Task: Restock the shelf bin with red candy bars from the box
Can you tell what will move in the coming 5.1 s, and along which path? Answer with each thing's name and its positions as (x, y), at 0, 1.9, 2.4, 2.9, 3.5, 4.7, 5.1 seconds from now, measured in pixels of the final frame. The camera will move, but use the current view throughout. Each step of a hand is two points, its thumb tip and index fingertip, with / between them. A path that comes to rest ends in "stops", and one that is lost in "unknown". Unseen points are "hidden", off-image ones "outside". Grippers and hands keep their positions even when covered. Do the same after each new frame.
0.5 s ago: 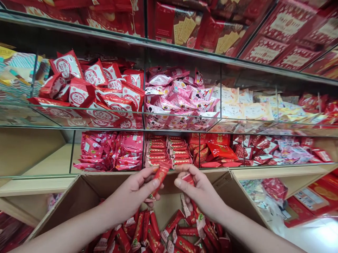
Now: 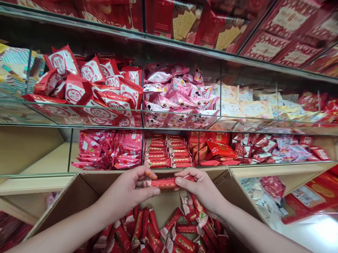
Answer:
red candy bar: (143, 184) hidden hidden hidden (160, 164) (164, 147) hidden
left hand: (160, 190)/(157, 180) (145, 186)/(151, 172) (145, 184)/(151, 171) (149, 179)/(153, 167) (156, 171)/(157, 162) (150, 162)/(148, 152) (151, 167)/(152, 167)
right hand: (176, 179)/(177, 180) (159, 126)/(161, 121) (157, 132)/(156, 125) (160, 138)/(158, 141) (167, 148)/(166, 146) (173, 149)/(172, 145) (154, 134)/(155, 129)

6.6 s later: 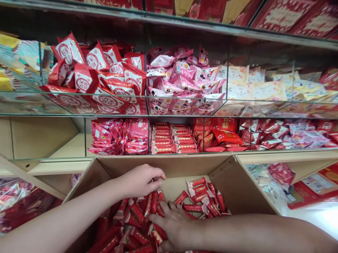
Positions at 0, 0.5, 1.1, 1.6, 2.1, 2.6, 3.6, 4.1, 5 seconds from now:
red candy bar: hidden (164, 212) (169, 190) (174, 173) (165, 163) (165, 162) hidden hidden hidden
red candy bar: hidden hidden (161, 174) (164, 167) hidden hidden hidden hidden (160, 150)
left hand: (162, 184)/(166, 184) (148, 194)/(164, 178) (165, 187)/(168, 180) (163, 171)/(160, 178) (160, 158)/(158, 178) (163, 162)/(164, 165) (157, 167)/(163, 158) (157, 168)/(163, 158) (161, 157)/(165, 155)
right hand: outside/(150, 219) (167, 236)/(156, 216) (170, 183)/(169, 173) (179, 161)/(184, 156) (174, 155)/(179, 160) (174, 167)/(169, 159) (175, 115)/(178, 105) unknown

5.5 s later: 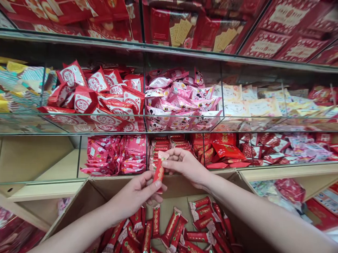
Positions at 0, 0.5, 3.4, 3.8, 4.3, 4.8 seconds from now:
red candy bar: (159, 172) (174, 140) hidden hidden hidden hidden
red candy bar: hidden hidden hidden (171, 200) (171, 188) (169, 179)
red candy bar: hidden hidden hidden hidden (158, 182) (152, 178)
red candy bar: hidden hidden hidden hidden (152, 172) (144, 169)
left hand: (163, 181)/(165, 179) (163, 196)/(167, 193) (159, 217)/(162, 219) (186, 219)/(172, 171) (168, 188)/(165, 172) (165, 188)/(160, 171)
right hand: (162, 163)/(164, 159) (174, 142)/(171, 137) outside (165, 182)/(167, 168) (170, 185)/(172, 159) (179, 170)/(182, 163)

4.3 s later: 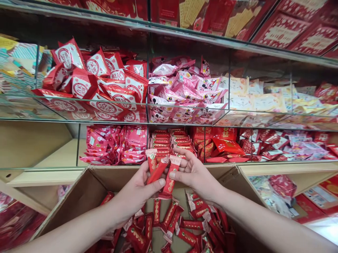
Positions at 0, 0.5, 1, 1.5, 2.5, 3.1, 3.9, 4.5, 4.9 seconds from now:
red candy bar: (171, 178) (169, 169) (167, 168) (164, 162) (167, 136) hidden hidden hidden hidden
red candy bar: (158, 171) (152, 168) (133, 158) (131, 156) (163, 214) (163, 223) (156, 189) (169, 175) (168, 175)
red candy bar: (152, 162) (144, 159) (143, 165) (150, 176) (165, 199) (167, 207) (156, 177) (143, 165) (139, 160)
left hand: (168, 178)/(165, 163) (165, 177)/(160, 161) (150, 173)/(153, 164) (152, 163)/(143, 157) (162, 218)/(170, 212) (159, 222)/(160, 216) (162, 195)/(163, 189) (160, 181)/(156, 179) (157, 170)/(158, 169)
right hand: (170, 175)/(172, 151) (179, 160)/(182, 155) (179, 176)/(186, 170) (178, 171)/(177, 160) (168, 141)/(167, 130) (159, 137)/(155, 137) (165, 186)/(165, 167) (185, 171)/(189, 170) (182, 183)/(184, 181)

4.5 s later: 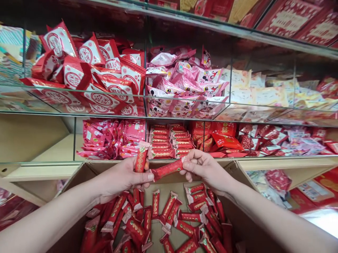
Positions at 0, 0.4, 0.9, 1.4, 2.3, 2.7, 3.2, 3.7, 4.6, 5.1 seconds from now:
red candy bar: (167, 169) (166, 169) (166, 169) (169, 172) (164, 179) (170, 159) hidden hidden hidden hidden
red candy bar: (140, 160) (137, 155) (135, 155) (139, 165) (138, 166) (130, 159) (138, 160) stops
left hand: (158, 175)/(154, 173) (155, 164)/(156, 164) (156, 164)/(152, 164) (157, 178)/(146, 175) (164, 170)/(149, 172) (152, 155)/(141, 162) (152, 159)/(146, 165) (152, 160)/(146, 165) stops
right hand: (184, 165)/(187, 165) (180, 177)/(183, 176) (178, 176)/(180, 165) (185, 162)/(185, 165) (164, 198)/(169, 184) (180, 163)/(176, 157) (178, 133)/(180, 130) (165, 133)/(168, 129) (163, 132)/(161, 131) (162, 135)/(163, 133)

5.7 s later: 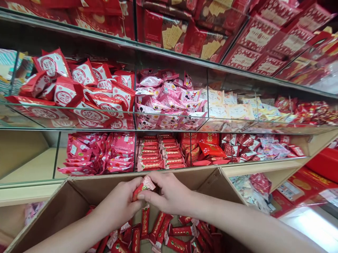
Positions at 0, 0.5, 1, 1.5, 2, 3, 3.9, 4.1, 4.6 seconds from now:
red candy bar: (142, 188) (145, 185) (147, 187) (153, 176) (149, 188) hidden hidden hidden hidden
left hand: (145, 197)/(153, 191) (149, 192)/(150, 191) (150, 195)/(154, 182) (145, 173)/(146, 179) (157, 203)/(153, 194) (146, 236)/(156, 227) (120, 236)/(125, 236) (124, 233)/(128, 231) (127, 243)/(128, 235)
right hand: (140, 194)/(147, 192) (194, 156)/(193, 159) (155, 188)/(155, 183) (169, 171)/(170, 176) (149, 199)/(153, 194) (149, 149)/(148, 148) (144, 231)/(145, 230) outside/(141, 243) outside

